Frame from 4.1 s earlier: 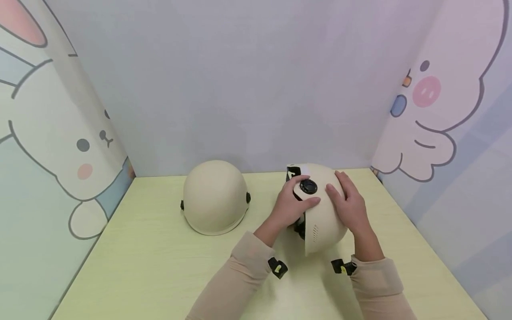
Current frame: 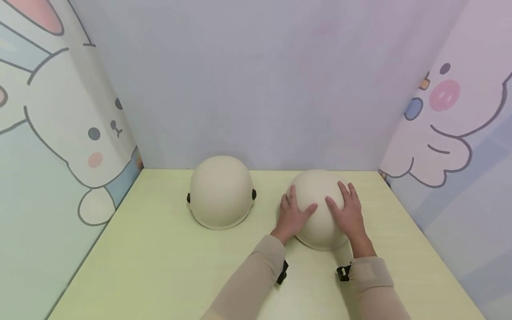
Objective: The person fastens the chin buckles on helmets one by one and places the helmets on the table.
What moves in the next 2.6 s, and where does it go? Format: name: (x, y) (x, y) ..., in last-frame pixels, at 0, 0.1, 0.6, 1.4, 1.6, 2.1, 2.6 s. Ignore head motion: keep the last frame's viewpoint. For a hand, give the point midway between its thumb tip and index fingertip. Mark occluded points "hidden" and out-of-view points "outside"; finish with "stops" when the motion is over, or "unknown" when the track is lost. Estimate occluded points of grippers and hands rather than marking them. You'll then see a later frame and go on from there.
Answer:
cream helmet: (318, 209) (320, 209) (327, 205) stops
left hand: (305, 195) (307, 194) (315, 190) (318, 188) (318, 188) (314, 188) (298, 193)
right hand: (337, 191) (339, 190) (347, 187) (351, 186) unknown

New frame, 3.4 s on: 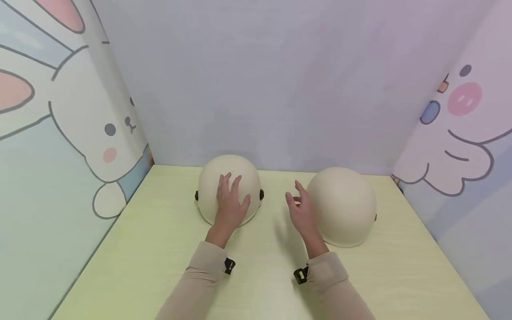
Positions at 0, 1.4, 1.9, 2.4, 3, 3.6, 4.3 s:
cream helmet: (230, 190) (230, 192) (230, 191) (234, 191) (239, 189) (246, 187) (251, 188)
left hand: (244, 187) (215, 181) (219, 181) (220, 181) (221, 180) (223, 181) (225, 189)
right hand: (293, 188) (258, 193) (258, 192) (262, 188) (266, 181) (270, 170) (266, 163)

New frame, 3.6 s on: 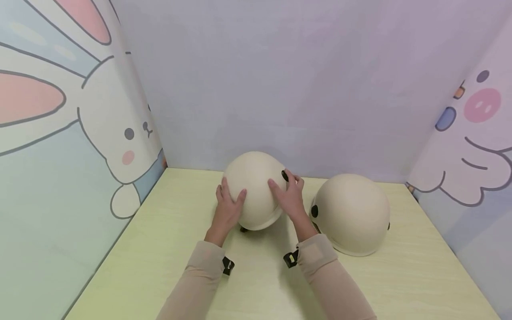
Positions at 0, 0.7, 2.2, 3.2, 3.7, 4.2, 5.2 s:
cream helmet: (254, 190) (259, 191) (262, 197) (254, 198) (252, 198) (252, 201) (250, 203)
left hand: (233, 184) (235, 192) (238, 187) (238, 181) (242, 177) (240, 175) (215, 193)
right hand: (279, 174) (275, 167) (264, 171) (282, 177) (287, 191) (282, 210) (283, 204)

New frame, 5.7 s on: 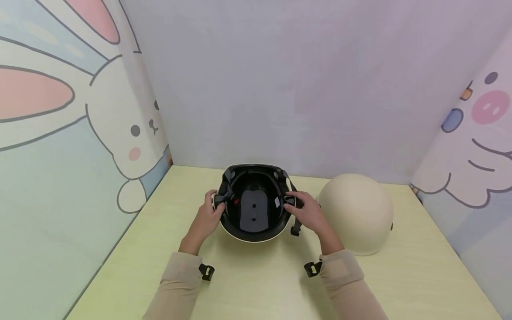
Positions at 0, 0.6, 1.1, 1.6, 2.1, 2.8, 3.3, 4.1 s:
left hand: (218, 198) (230, 193) (234, 195) (233, 199) (232, 199) (234, 196) stops
right hand: (287, 201) (286, 200) (287, 200) (295, 197) (302, 198) (301, 211) (296, 212) (294, 224)

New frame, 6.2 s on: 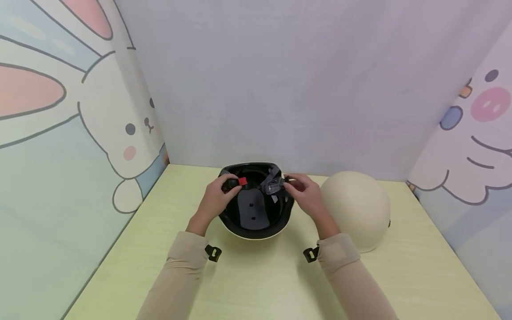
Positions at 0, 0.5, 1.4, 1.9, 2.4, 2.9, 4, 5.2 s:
left hand: (239, 184) (240, 185) (245, 191) (247, 194) (241, 192) (232, 190) (245, 202) (244, 205)
right hand: (285, 181) (268, 183) (256, 192) (255, 195) (265, 192) (286, 182) (274, 174) (296, 187)

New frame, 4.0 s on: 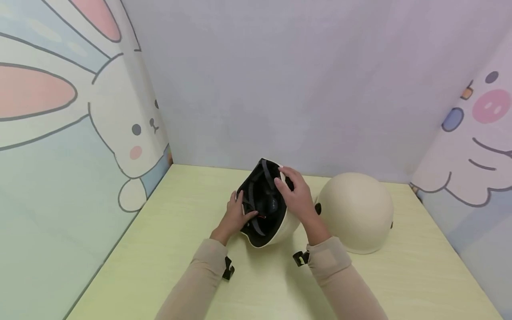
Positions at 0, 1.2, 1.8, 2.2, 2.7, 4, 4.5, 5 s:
left hand: (249, 202) (247, 204) (257, 182) (284, 186) (283, 184) (255, 176) (272, 177) (266, 177)
right hand: (278, 174) (299, 187) (296, 189) (293, 190) (299, 183) (287, 173) (295, 174) (300, 180)

